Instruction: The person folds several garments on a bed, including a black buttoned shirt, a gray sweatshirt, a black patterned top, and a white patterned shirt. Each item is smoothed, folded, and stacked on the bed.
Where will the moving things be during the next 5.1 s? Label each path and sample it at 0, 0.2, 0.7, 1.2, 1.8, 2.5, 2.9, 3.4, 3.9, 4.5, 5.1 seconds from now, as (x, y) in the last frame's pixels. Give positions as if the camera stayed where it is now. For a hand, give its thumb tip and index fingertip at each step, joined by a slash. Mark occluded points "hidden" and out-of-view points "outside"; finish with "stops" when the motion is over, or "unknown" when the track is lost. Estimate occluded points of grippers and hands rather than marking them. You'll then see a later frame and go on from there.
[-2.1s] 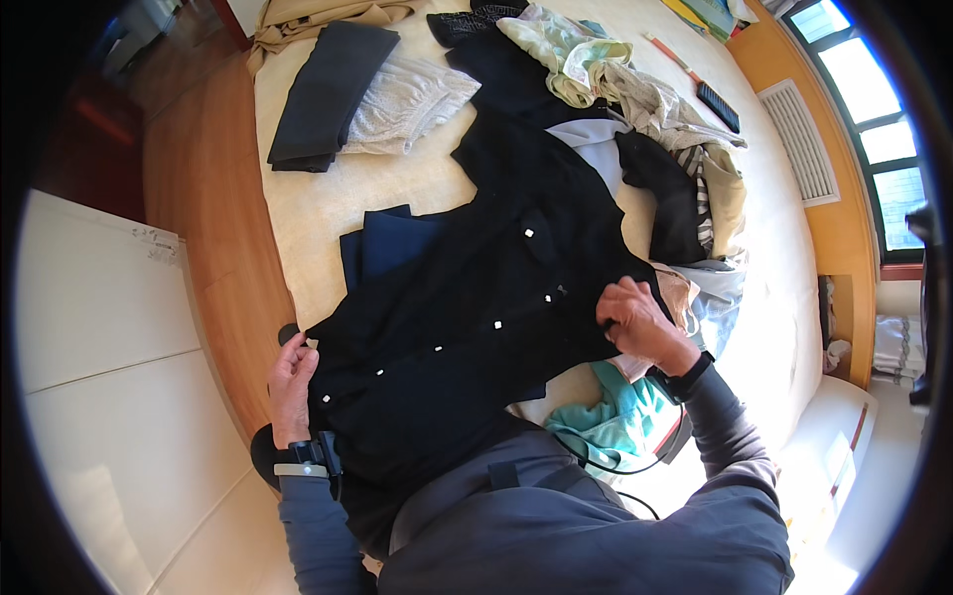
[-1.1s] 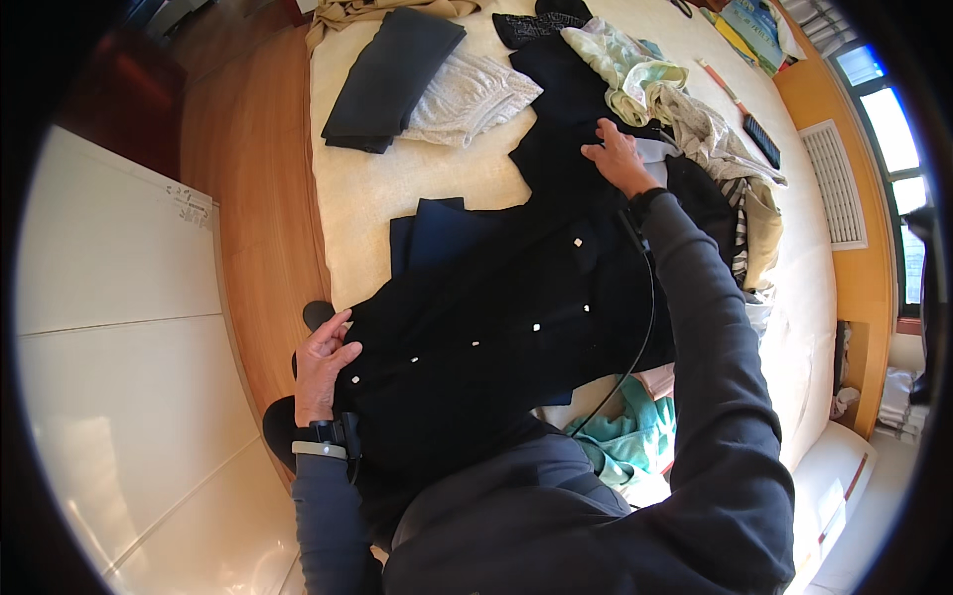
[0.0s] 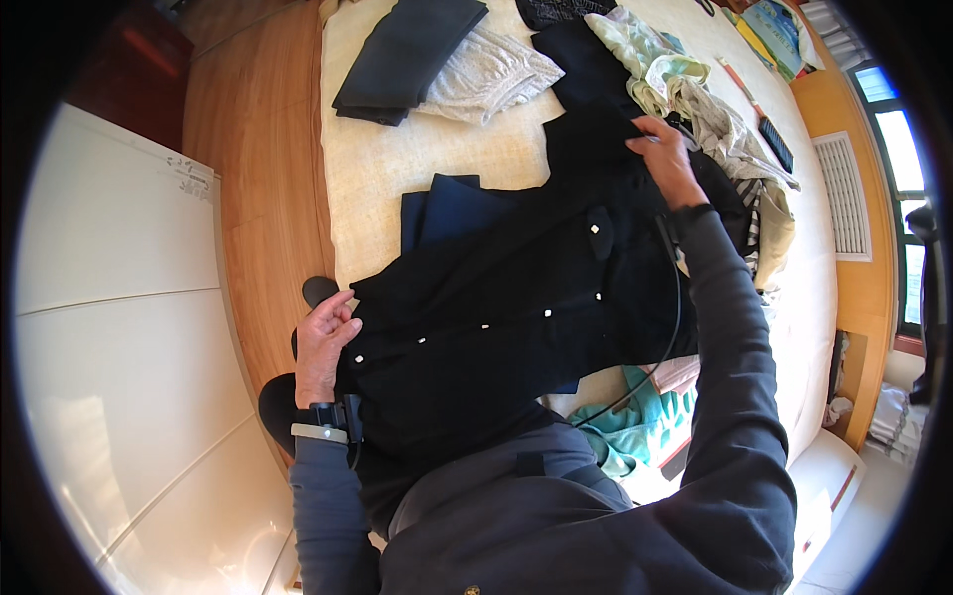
black buttoned shirt: (521, 290) (518, 299) (511, 301) (507, 304) (476, 295) (514, 298) (531, 275) (584, 271) (604, 279) (600, 280) (433, 228)
left hand: (360, 324)/(354, 291) (362, 324)/(357, 292) (358, 320)/(353, 289) (343, 322)/(335, 290) (352, 321)/(342, 290) (359, 311)/(344, 279) (347, 308)/(346, 286) (327, 299)/(334, 282) (326, 302)/(329, 282) (411, 300)/(421, 278) (337, 307)/(362, 281)
right hand: (628, 140)/(627, 122) (701, 229)/(698, 220) (632, 301)/(628, 264) (646, 295)/(642, 283) (510, 372)/(489, 323) (394, 401)/(364, 337) (371, 332)/(360, 310) (660, 253)/(663, 223) (651, 270)/(669, 270) (637, 289)/(649, 272) (537, 188)/(548, 149)

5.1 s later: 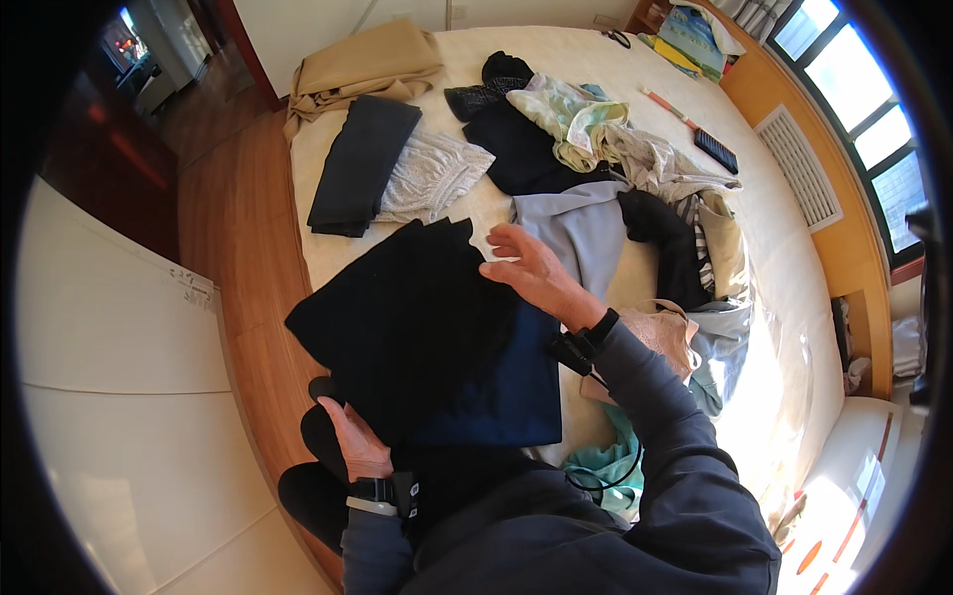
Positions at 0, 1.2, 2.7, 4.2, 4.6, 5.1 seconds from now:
black buttoned shirt: (405, 320) (403, 321) (371, 300) stops
black top with white stitching: (524, 153) (524, 153) (465, 345) (400, 400) (397, 404) (431, 427)
left hand: (335, 396)/(355, 373) (385, 401)/(368, 372) (369, 403)/(355, 375) (300, 487)/(298, 454) (323, 506)/(298, 492) (325, 519)/(305, 484)
right hand: (482, 269)/(488, 232) (544, 213)/(544, 187) (541, 332)/(562, 318) (538, 364)/(537, 338) (556, 414)/(548, 421) (594, 444)/(581, 458)

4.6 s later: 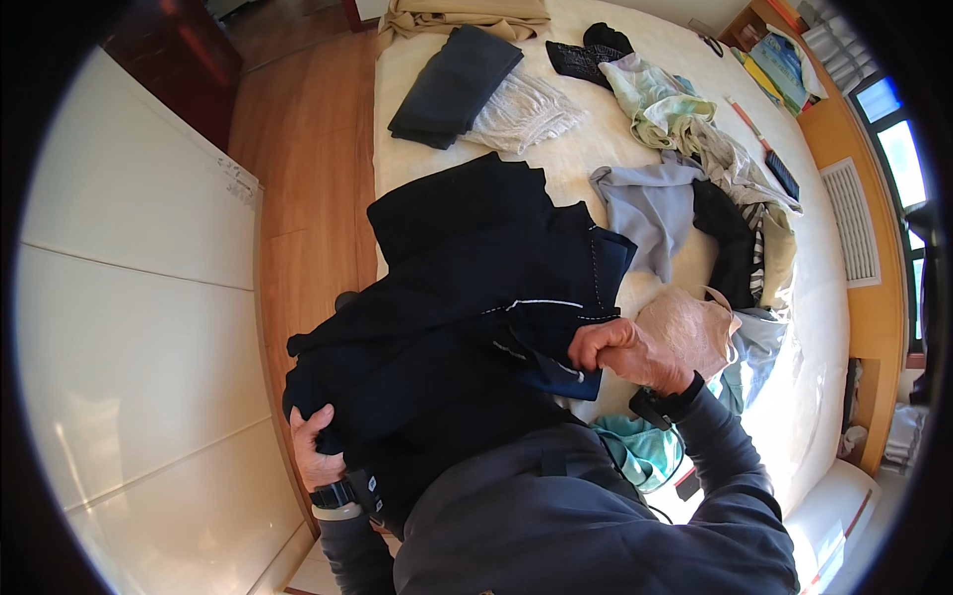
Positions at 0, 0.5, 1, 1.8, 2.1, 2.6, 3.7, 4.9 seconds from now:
black top with white stitching: (447, 320) (471, 355) (459, 359) (446, 312) (445, 310) (450, 320) (463, 347) (457, 324)
left hand: (331, 419)/(308, 398) (330, 434)/(316, 393) (332, 413)/(318, 374) (292, 303)/(295, 269) (290, 296)/(294, 260) (286, 309)/(290, 274) (380, 467)/(379, 430) (331, 381)/(319, 361)
right hand: (601, 368)/(594, 372) (621, 413)/(607, 423) (575, 299)/(592, 303) (561, 127)/(548, 126) (556, 122)/(546, 118) (560, 147)/(550, 145) (622, 467)/(607, 441) (598, 307)/(606, 288)

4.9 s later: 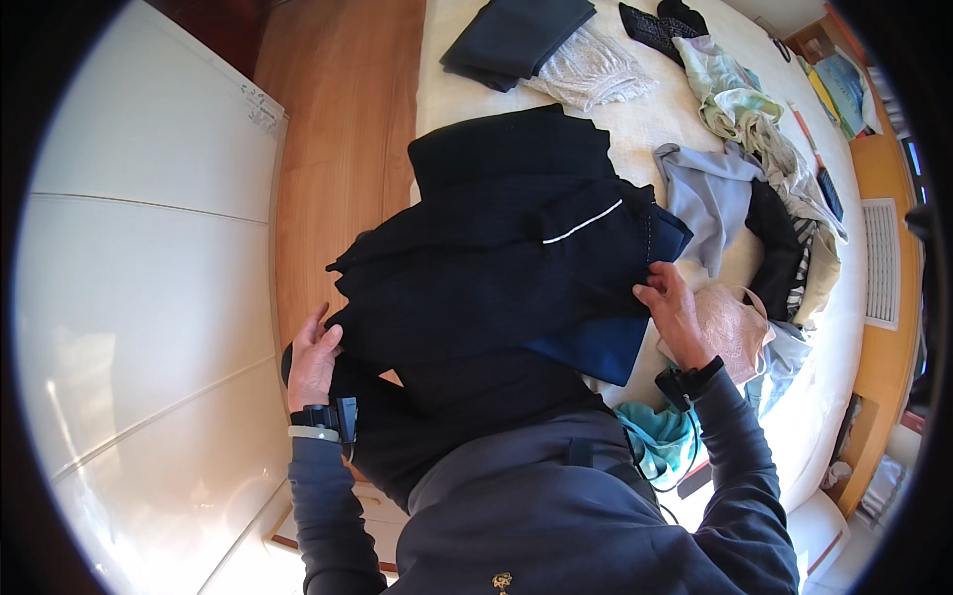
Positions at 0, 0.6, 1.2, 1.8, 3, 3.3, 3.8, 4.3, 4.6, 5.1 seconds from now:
black top with white stitching: (491, 283) (446, 283) (436, 257) (480, 242) (805, 197) (635, 238) (689, 227) (623, 177) (581, 165) (622, 171)
left hand: (345, 330)/(333, 305) (339, 329)/(311, 289) (340, 275)/(353, 277) (316, 282)/(339, 279) (387, 269)/(368, 222) (491, 256)/(459, 231) (514, 298)/(518, 219) (435, 219)/(397, 169) (500, 240)/(485, 186) (485, 276)/(456, 214)
right hand: (638, 287)/(648, 268) (660, 268)/(665, 252) (623, 264)/(622, 228) (373, 278)/(359, 252) (602, 220)/(586, 204) (647, 254)/(661, 247) (652, 251)/(645, 242) (577, 169)/(605, 146) (505, 204)/(519, 147) (649, 154)/(668, 140)

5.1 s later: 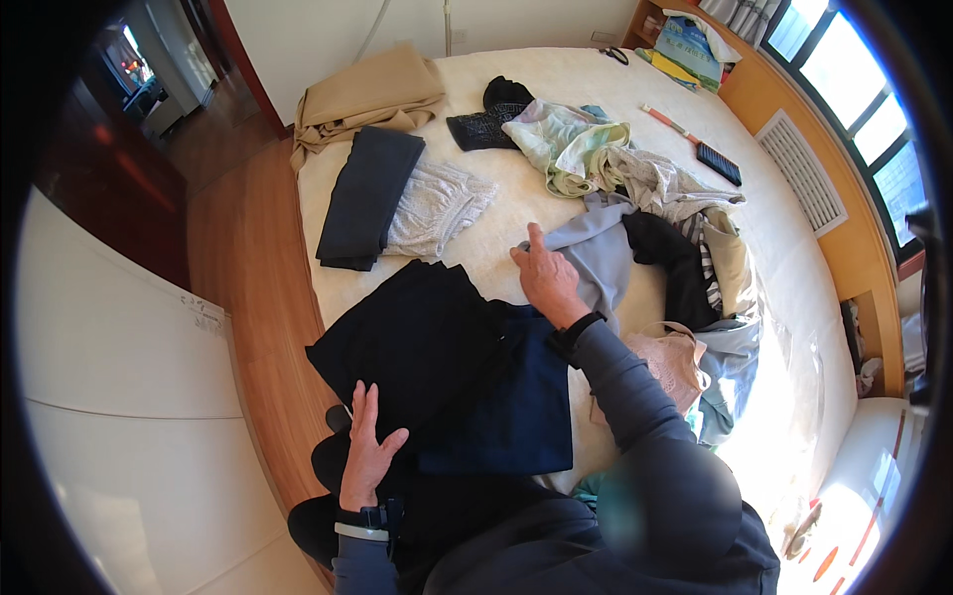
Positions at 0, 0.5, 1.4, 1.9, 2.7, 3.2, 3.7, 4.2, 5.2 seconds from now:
gray BULLS sweatshirt: (593, 250) (591, 253) (426, 391) (409, 413) (333, 444) (296, 347) (445, 500) (461, 330) (465, 331)
left hand: (410, 429)/(373, 385) (375, 455)/(377, 428) (382, 460)/(365, 425) (366, 510)/(345, 477) (253, 516)/(235, 487) (148, 551)/(136, 544) outside (313, 418)/(304, 400) (383, 495)/(379, 478)
right hand: (516, 256)/(531, 230) (577, 248)/(574, 233) (519, 377)/(524, 366) (431, 552)/(397, 545) (537, 42)/(514, 15) unknown

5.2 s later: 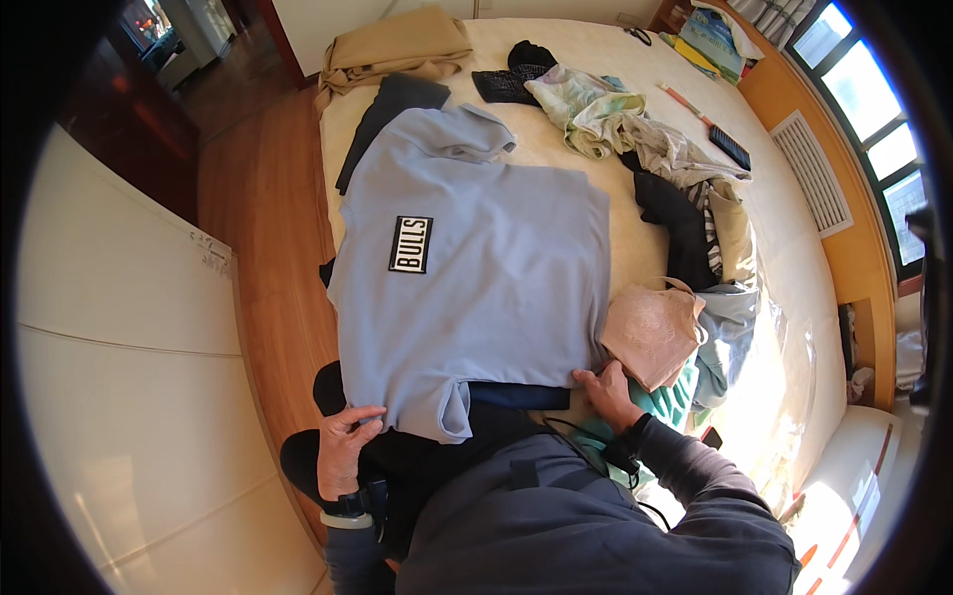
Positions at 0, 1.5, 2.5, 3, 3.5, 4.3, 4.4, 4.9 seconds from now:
gray BULLS sweatshirt: (474, 268) (462, 272) (468, 250) (473, 257) (468, 285) (457, 272) (451, 273) (448, 279)
left hand: (380, 421)/(377, 404) (307, 391)/(309, 360) (326, 278)/(325, 270) (335, 289)/(336, 289) (326, 323)/(326, 321) (358, 341)/(356, 332) stops
right hand: (575, 372)/(597, 377) (622, 352)/(609, 353) (594, 281)/(594, 274) (577, 341)/(570, 314) (590, 361)/(579, 351) (400, 290)/(385, 286) (402, 262)/(394, 258) (461, 128)/(453, 136)

